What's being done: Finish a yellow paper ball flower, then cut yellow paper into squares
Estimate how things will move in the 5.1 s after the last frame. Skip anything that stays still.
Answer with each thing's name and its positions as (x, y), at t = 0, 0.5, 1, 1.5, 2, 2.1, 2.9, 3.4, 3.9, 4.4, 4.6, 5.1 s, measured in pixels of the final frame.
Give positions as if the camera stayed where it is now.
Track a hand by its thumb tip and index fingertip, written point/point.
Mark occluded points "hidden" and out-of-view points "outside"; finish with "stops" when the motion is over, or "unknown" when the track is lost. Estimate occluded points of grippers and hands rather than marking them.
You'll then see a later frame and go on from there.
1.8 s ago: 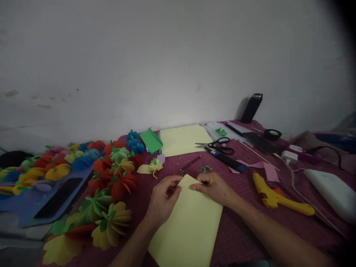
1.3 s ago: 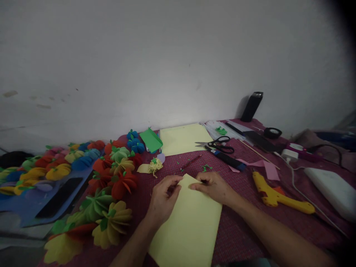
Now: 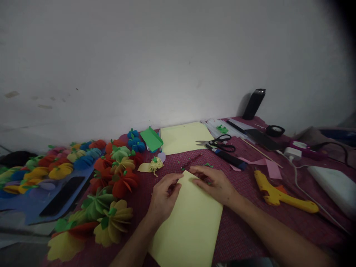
yellow paper sheet: (187, 222) (187, 222) (190, 224) (191, 226) (192, 228) (192, 228) (200, 220) (202, 206) (203, 206) (198, 222) (197, 216) (197, 209)
left hand: (179, 185)/(183, 178) (179, 185)/(183, 177) (183, 188)/(189, 181) (185, 188)/(188, 190) (186, 190)/(188, 192) (186, 189)/(187, 191) (189, 196)/(187, 179) (173, 197)/(174, 177) (173, 193)/(175, 179) (166, 209)/(170, 191) (160, 202)/(161, 187) (198, 206)/(200, 188)
right hand: (196, 180)/(190, 170) (196, 182)/(190, 178) (196, 180)/(192, 183) (195, 182)/(196, 184) (195, 182)/(199, 181) (195, 182)/(198, 178) (200, 172)/(202, 178) (210, 160)/(210, 165) (209, 161)/(210, 167) (200, 174)/(203, 180) (201, 172)/(203, 178) (202, 168)/(203, 174)

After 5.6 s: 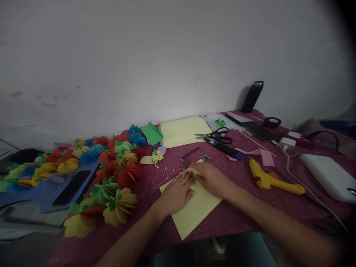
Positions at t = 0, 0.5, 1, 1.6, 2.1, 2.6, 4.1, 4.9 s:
left hand: (194, 193)/(196, 178) (199, 202)/(199, 180) (203, 214)/(200, 180) (202, 214)/(199, 180) (195, 195)/(198, 180) (195, 195)/(198, 180) (230, 256)/(217, 210) outside/(194, 237)
right hand: (198, 174)/(189, 168) (215, 232)/(203, 197) (232, 239)/(221, 200) (235, 231)/(229, 195) (208, 258)/(202, 210) (182, 265)/(170, 247) (214, 240)/(207, 206) (224, 221)/(224, 189)

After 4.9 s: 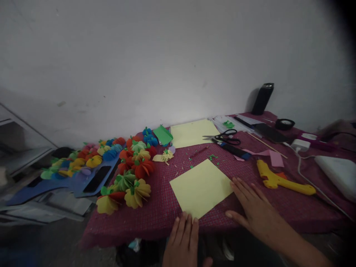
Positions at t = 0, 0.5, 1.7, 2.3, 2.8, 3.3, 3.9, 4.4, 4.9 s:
left hand: (205, 256)/(200, 222) (219, 238)/(213, 212) (202, 231)/(198, 209) (195, 180)/(189, 167) (199, 175)/(194, 163) (194, 172)/(194, 172) (191, 166)/(191, 169) (197, 159)/(202, 169) (197, 159)/(204, 169)
right hand: (229, 213)/(229, 184) (215, 249)/(209, 207) (216, 173)/(218, 173) (209, 157)/(210, 152) (212, 155)/(208, 155) (210, 149)/(208, 153) (204, 157)/(207, 162) (207, 153)/(209, 160) (208, 154)/(210, 161)

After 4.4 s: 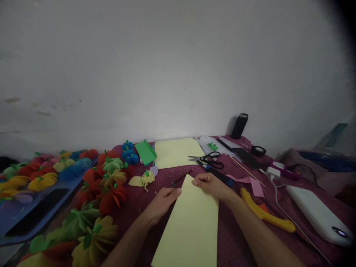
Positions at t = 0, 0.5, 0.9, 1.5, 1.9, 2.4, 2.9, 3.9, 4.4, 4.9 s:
yellow paper sheet: (190, 226) (192, 229) (191, 229) (190, 227) (194, 230) (198, 193) (250, 203) (195, 249) stops
left hand: (182, 190)/(187, 201) (182, 190)/(189, 201) (182, 189)/(187, 200) (184, 193)/(182, 197) (186, 197)/(184, 201) (159, 195)/(158, 202) outside/(232, 236) (177, 208)/(175, 200) (179, 209)/(176, 197) (180, 207)/(180, 209)
right hand: (193, 181)/(195, 188) (194, 183)/(195, 190) (194, 183)/(196, 190) (193, 184)/(196, 191) (192, 185)/(194, 190) (218, 171)/(216, 172) (224, 158)/(214, 163) (181, 195)/(185, 203) (181, 196)/(183, 201) (181, 196)/(185, 201)

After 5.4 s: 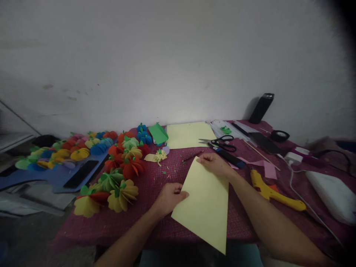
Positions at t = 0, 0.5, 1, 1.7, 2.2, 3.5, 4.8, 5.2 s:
left hand: (189, 194)/(190, 194) (186, 196)/(187, 204) (183, 197)/(183, 182) (191, 184)/(196, 174) (198, 189)/(199, 178) (200, 191)/(203, 179) (203, 196)/(204, 180) unknown
right hand: (198, 160)/(200, 165) (196, 161)/(200, 168) (192, 162)/(197, 169) (190, 162)/(192, 165) (194, 159)/(194, 160) (215, 191)/(216, 173) (219, 241)/(205, 226) (218, 247)/(203, 235)

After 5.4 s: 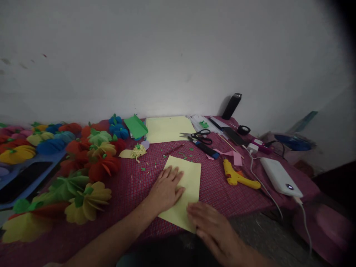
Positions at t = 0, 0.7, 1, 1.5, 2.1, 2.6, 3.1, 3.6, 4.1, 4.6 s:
right hand: (199, 234)/(187, 215) (185, 188)/(190, 167) (193, 179)/(198, 162) (192, 196)/(192, 172) (196, 185)/(194, 164) (202, 225)/(193, 184) outside/(191, 235) (196, 232)/(186, 227) (210, 232)/(201, 217) (200, 222)/(195, 218)

